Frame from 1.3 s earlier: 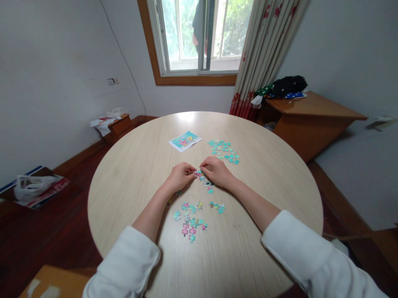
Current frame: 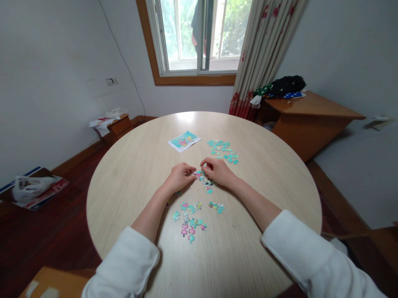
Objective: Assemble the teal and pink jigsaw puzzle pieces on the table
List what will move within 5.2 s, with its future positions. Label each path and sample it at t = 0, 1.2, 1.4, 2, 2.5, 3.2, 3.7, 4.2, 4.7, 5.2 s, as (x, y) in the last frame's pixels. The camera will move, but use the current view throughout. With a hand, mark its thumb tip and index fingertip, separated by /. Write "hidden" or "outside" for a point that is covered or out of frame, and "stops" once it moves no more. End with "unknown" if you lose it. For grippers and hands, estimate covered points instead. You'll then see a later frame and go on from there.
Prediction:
pink puzzle piece: (195, 173) (177, 165) (177, 166) (177, 166) (177, 166) (177, 166) (177, 166) (177, 166) (177, 166) hidden
teal and white patterned puzzle piece: hidden (178, 193) (178, 193) (178, 193) (178, 193) (180, 192) (181, 192) (182, 191) (185, 185) (203, 161)
left hand: (197, 176)/(197, 172) (173, 164)/(177, 161) (168, 161)/(166, 156) (164, 162)/(160, 156) (164, 162)/(160, 156) (165, 162)/(161, 157) (165, 162)/(161, 157) (164, 162)/(159, 157) (170, 163)/(166, 158) (198, 167)/(197, 164)
right hand: (203, 167)/(201, 169) (204, 168)/(199, 168) (203, 168)/(199, 169) (203, 169)/(199, 170) (197, 172)/(193, 172) (181, 194)/(172, 192) (183, 193)/(178, 188) (182, 193)/(181, 192) (185, 185)/(186, 186) (202, 157)/(202, 157)

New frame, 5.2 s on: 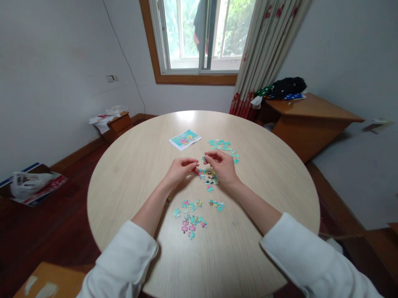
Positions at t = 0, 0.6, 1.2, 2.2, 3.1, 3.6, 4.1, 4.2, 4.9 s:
teal and white patterned puzzle piece: (205, 159) (199, 163) stops
right hand: (203, 156)/(204, 155) (198, 160)/(201, 161) (199, 162)/(199, 160) (200, 162)/(198, 163) (200, 162)/(200, 165) (199, 163)/(198, 164) (198, 162)/(199, 164) (198, 162)/(199, 164) (198, 165)/(198, 161)

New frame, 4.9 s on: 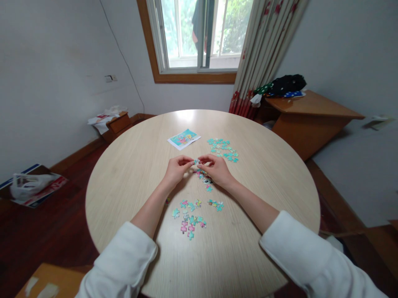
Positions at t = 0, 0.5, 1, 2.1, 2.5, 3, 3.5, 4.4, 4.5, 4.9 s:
teal and white patterned puzzle piece: (197, 161) (199, 161) (200, 166) (198, 169) stops
left hand: (196, 163)/(194, 162) (195, 162)/(193, 161) (193, 161)/(191, 161) (196, 172)/(197, 169) (195, 171)/(198, 170) (196, 171)/(199, 170) (190, 169)/(198, 170) (187, 167)/(194, 167) stops
right hand: (197, 165)/(196, 160) (200, 165)/(197, 160) (201, 168)/(199, 165) (202, 166)/(201, 167) (201, 167)/(200, 168) (201, 167)/(199, 167) (206, 165)/(200, 168) (205, 164)/(199, 166) (203, 166)/(199, 166) (202, 170)/(199, 171)

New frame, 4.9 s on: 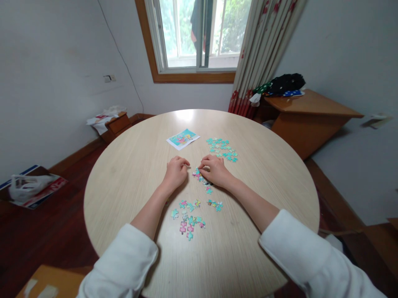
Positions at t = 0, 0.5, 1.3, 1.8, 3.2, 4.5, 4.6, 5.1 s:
left hand: (183, 166)/(190, 167) (189, 169)/(195, 167) (195, 173)/(201, 170) (202, 179)/(202, 172) (192, 166)/(194, 165) stops
right hand: (201, 170)/(199, 171) (211, 161)/(205, 159) (205, 162)/(203, 160) (205, 162)/(202, 159) (204, 163)/(203, 161) (205, 164)/(205, 162) (205, 163)/(205, 162) (205, 161)/(201, 161)

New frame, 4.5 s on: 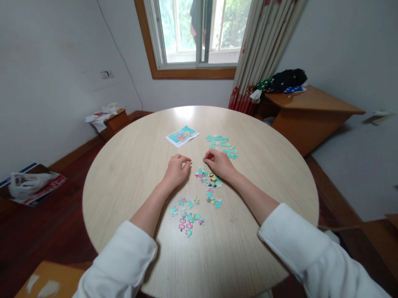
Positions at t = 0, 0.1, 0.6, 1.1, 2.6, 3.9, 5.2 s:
left hand: (189, 163)/(192, 162) (190, 163)/(192, 162) (190, 163)/(192, 163) (190, 163)/(192, 163) (190, 163)/(192, 162) (197, 172)/(196, 164) (190, 162)/(193, 162)
right hand: (205, 161)/(205, 159) (205, 160)/(204, 160) (205, 158)/(201, 158) (204, 159)/(200, 159) (201, 162)/(198, 163) stops

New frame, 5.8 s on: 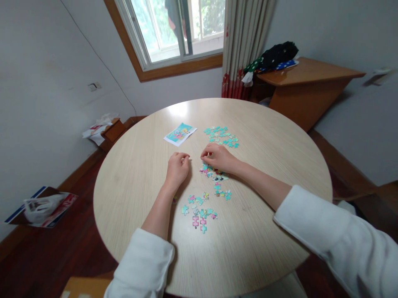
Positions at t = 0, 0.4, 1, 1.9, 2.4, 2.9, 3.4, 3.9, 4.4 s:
teal puzzle piece: (228, 195) (228, 195) (228, 195) (228, 195) (227, 193) (226, 181) (200, 159) (200, 158) (201, 153)
left hand: (187, 157)/(191, 158) (182, 154)/(186, 156) (170, 146)/(165, 152) (229, 191)/(227, 184) (230, 200)/(229, 193) (228, 184)/(223, 182) (200, 153)/(194, 155) (201, 154)/(195, 155) (204, 157)/(200, 155)
right hand: (203, 158)/(202, 161) (199, 166)/(197, 170) (198, 186)/(199, 187) (227, 171)/(229, 169) (226, 168)/(228, 166) (219, 167)/(222, 166) (201, 157)/(203, 162) (199, 159)/(204, 164) (199, 153)/(206, 158)

